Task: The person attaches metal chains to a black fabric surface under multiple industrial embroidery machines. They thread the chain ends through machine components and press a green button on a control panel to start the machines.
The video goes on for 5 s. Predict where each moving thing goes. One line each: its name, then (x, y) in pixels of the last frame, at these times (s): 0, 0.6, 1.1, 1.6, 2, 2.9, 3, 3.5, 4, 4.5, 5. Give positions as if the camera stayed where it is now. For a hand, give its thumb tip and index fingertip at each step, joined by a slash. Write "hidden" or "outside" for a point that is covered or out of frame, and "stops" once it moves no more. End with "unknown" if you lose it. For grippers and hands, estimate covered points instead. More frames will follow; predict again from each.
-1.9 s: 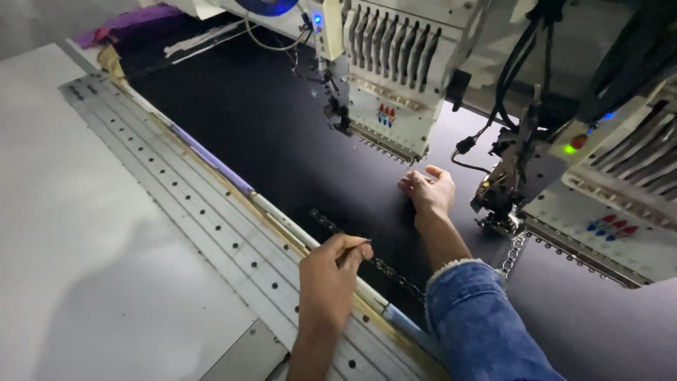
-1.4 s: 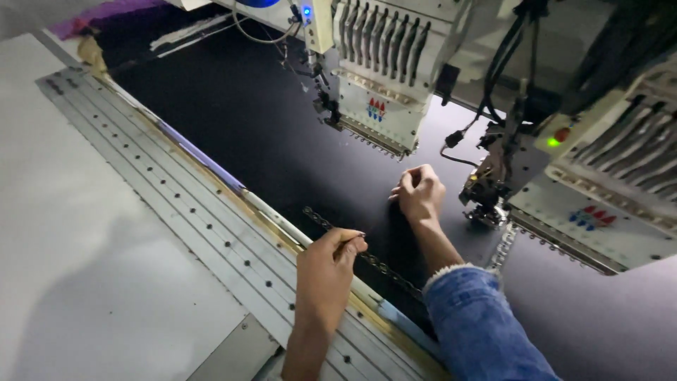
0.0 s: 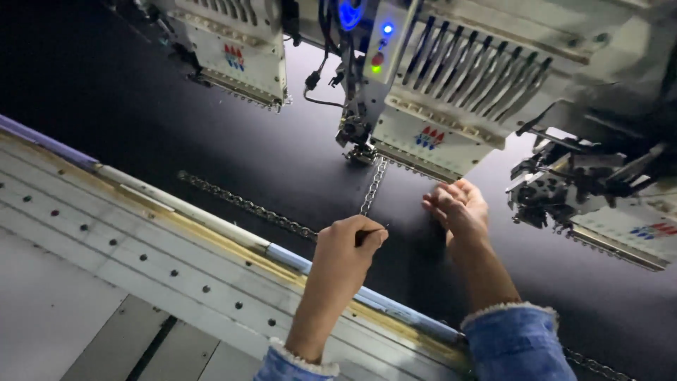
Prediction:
small wad of black thread: (365, 235) (365, 234) (376, 228) (365, 227) (325, 210) (291, 205) (287, 203) (303, 141) (313, 148) stops
left hand: (382, 233)/(383, 233) (383, 233)/(385, 231) (382, 228)/(389, 218) (361, 222)/(366, 220) (329, 204)/(332, 206) (306, 194)/(305, 194) (305, 198)/(295, 190) (317, 134)/(320, 138) (333, 144)/(334, 138) (332, 137)/(330, 136) (333, 135)/(328, 137)
right hand: (434, 191)/(447, 184) (425, 197)/(427, 196) (397, 230)/(393, 230) (382, 223)/(371, 234) (341, 217)/(365, 189) (325, 249)/(319, 229) (324, 251)/(319, 223) (319, 263)/(320, 229) (312, 277)/(315, 244) (311, 277)/(315, 236) (311, 277)/(315, 234)

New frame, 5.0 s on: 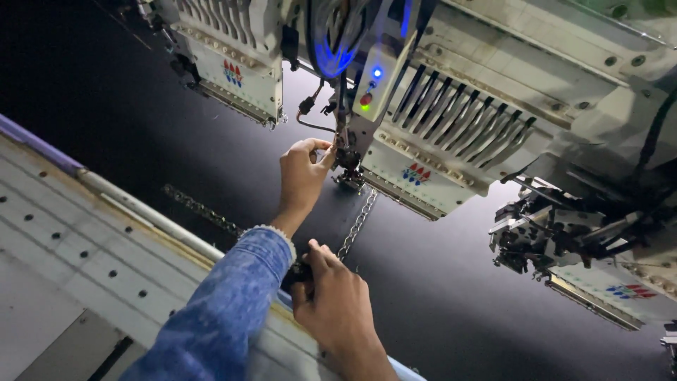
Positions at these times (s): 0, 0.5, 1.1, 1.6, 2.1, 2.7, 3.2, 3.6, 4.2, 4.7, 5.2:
small wad of black thread: (316, 156) (314, 157) (310, 162) (311, 162) (311, 149) (277, 159) (310, 176) (338, 189) (379, 209) (371, 196) (339, 200)
left hand: (337, 147)/(332, 148) (328, 154)/(332, 151) (333, 158)/(329, 153) (330, 157)/(333, 157) (321, 141)/(330, 143) (290, 148)/(289, 154) (311, 218)/(308, 224) (347, 244)/(334, 248) (394, 206)/(389, 205) (388, 193)/(383, 191) (349, 198)/(346, 200)
right hand: (300, 287)/(309, 243) (300, 287)/(310, 242) (301, 289)/(310, 242) (299, 287)/(309, 240) (295, 289)/(305, 250) (293, 274)/(301, 242) (316, 264)/(321, 249) (403, 282)/(417, 276) (386, 268)/(402, 260) (343, 275)/(363, 256) (337, 277)/(360, 258)

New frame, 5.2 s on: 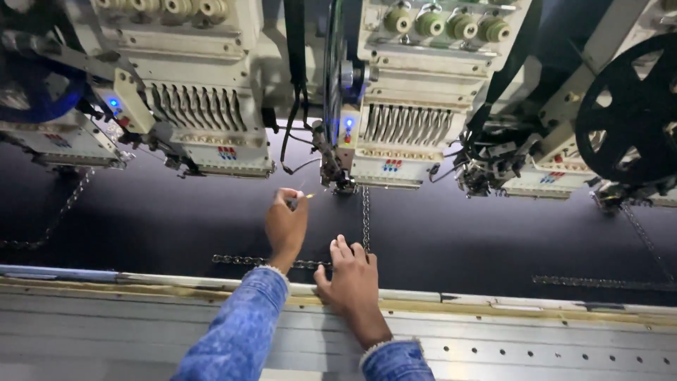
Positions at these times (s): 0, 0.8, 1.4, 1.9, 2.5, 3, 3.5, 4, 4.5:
small wad of black thread: (292, 202) hidden hidden hidden (372, 193) (377, 197) (379, 188) hidden hidden
thin gold sequin strip: hidden hidden hidden hidden (414, 167) (414, 167) (414, 167) (437, 197) (433, 195)
left hand: (300, 196)/(299, 199) (347, 246)/(331, 234) (330, 247)/(316, 231) (398, 188)/(395, 173) (384, 184)/(381, 185) (392, 187)/(386, 187) (396, 180)/(396, 179) (400, 173)/(394, 173) (402, 173)/(398, 175)
right hand: (321, 270)/(335, 244) (381, 249)/(400, 245) (394, 244)/(411, 242) (408, 244)/(418, 241) (464, 196)/(461, 199) (459, 212)/(457, 216) (458, 216)/(457, 220) (406, 208)/(404, 202) (395, 196)/(390, 193)

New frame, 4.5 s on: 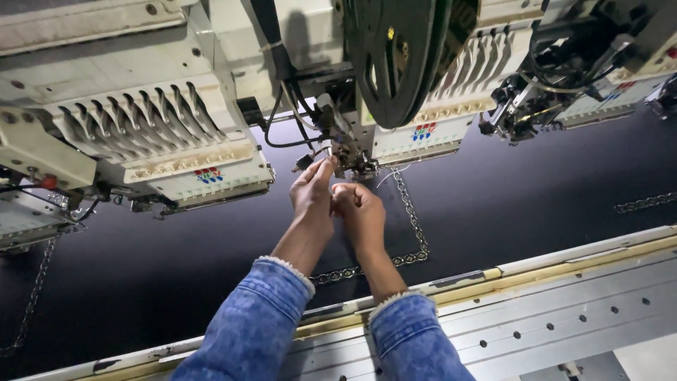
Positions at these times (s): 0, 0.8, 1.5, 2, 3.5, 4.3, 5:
thin gold sequin strip: (387, 175) (385, 175) (389, 172) (403, 165) (378, 140) (344, 159) (344, 159)
left hand: (338, 157)/(335, 159) (335, 156)/(333, 163) (332, 157)/(331, 166) (348, 193)/(349, 213) (403, 242)/(417, 253) (376, 250)/(375, 257) (333, 232)/(342, 234)
right hand: (339, 188)/(334, 186) (340, 194)/(336, 161) (339, 195)/(332, 171) (423, 167)/(439, 164) (431, 150)/(429, 154) (421, 196)/(415, 195) (390, 228)/(387, 217)

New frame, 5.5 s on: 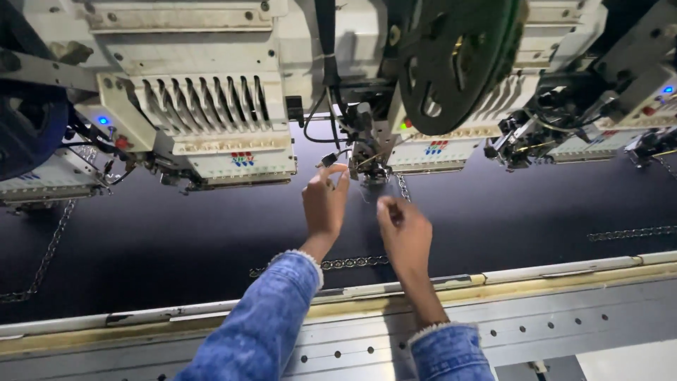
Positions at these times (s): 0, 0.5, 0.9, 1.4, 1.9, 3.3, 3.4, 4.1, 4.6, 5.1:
thin gold sequin strip: (365, 162) (360, 156) (356, 158) (349, 168) (347, 174) (343, 186) (343, 202) hidden hidden hidden
left hand: (344, 176)/(345, 172) (348, 170)/(347, 165) (345, 170)/(343, 163) (342, 170)/(342, 165) (343, 170)/(342, 163) (330, 197)/(325, 203) (332, 223)/(328, 234) unknown
right hand: (381, 202)/(382, 202) (351, 164)/(357, 160) (341, 162)/(351, 161) (356, 161)/(362, 164) (352, 163)/(356, 160) (364, 232)/(368, 218) (369, 243)/(368, 224) unknown

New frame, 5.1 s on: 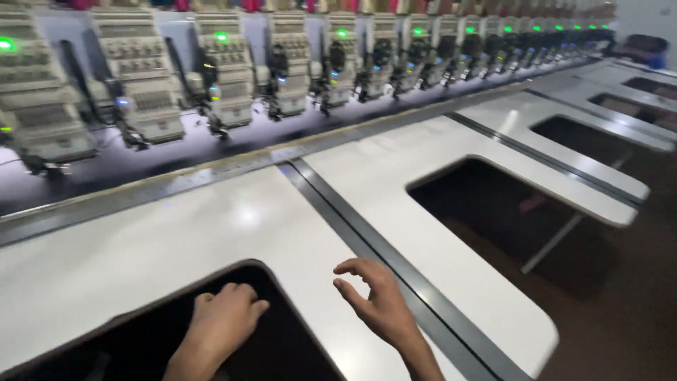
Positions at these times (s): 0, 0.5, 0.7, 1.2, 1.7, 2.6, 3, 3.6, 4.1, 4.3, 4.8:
left hand: (264, 299)/(250, 300) (454, 310)/(452, 295) (526, 286)/(521, 265) (539, 352)/(559, 311) outside outside outside (492, 296)/(477, 261) (493, 261)/(471, 233) (491, 257)/(468, 229) (480, 245)/(461, 220)
right hand: (335, 279)/(334, 271) (556, 320)/(550, 303) (609, 299)/(604, 282) (615, 357)/(610, 337) outside outside outside (519, 289)/(529, 251) (509, 252)/(514, 217) (506, 246)/(508, 211) (495, 239)/(494, 207)

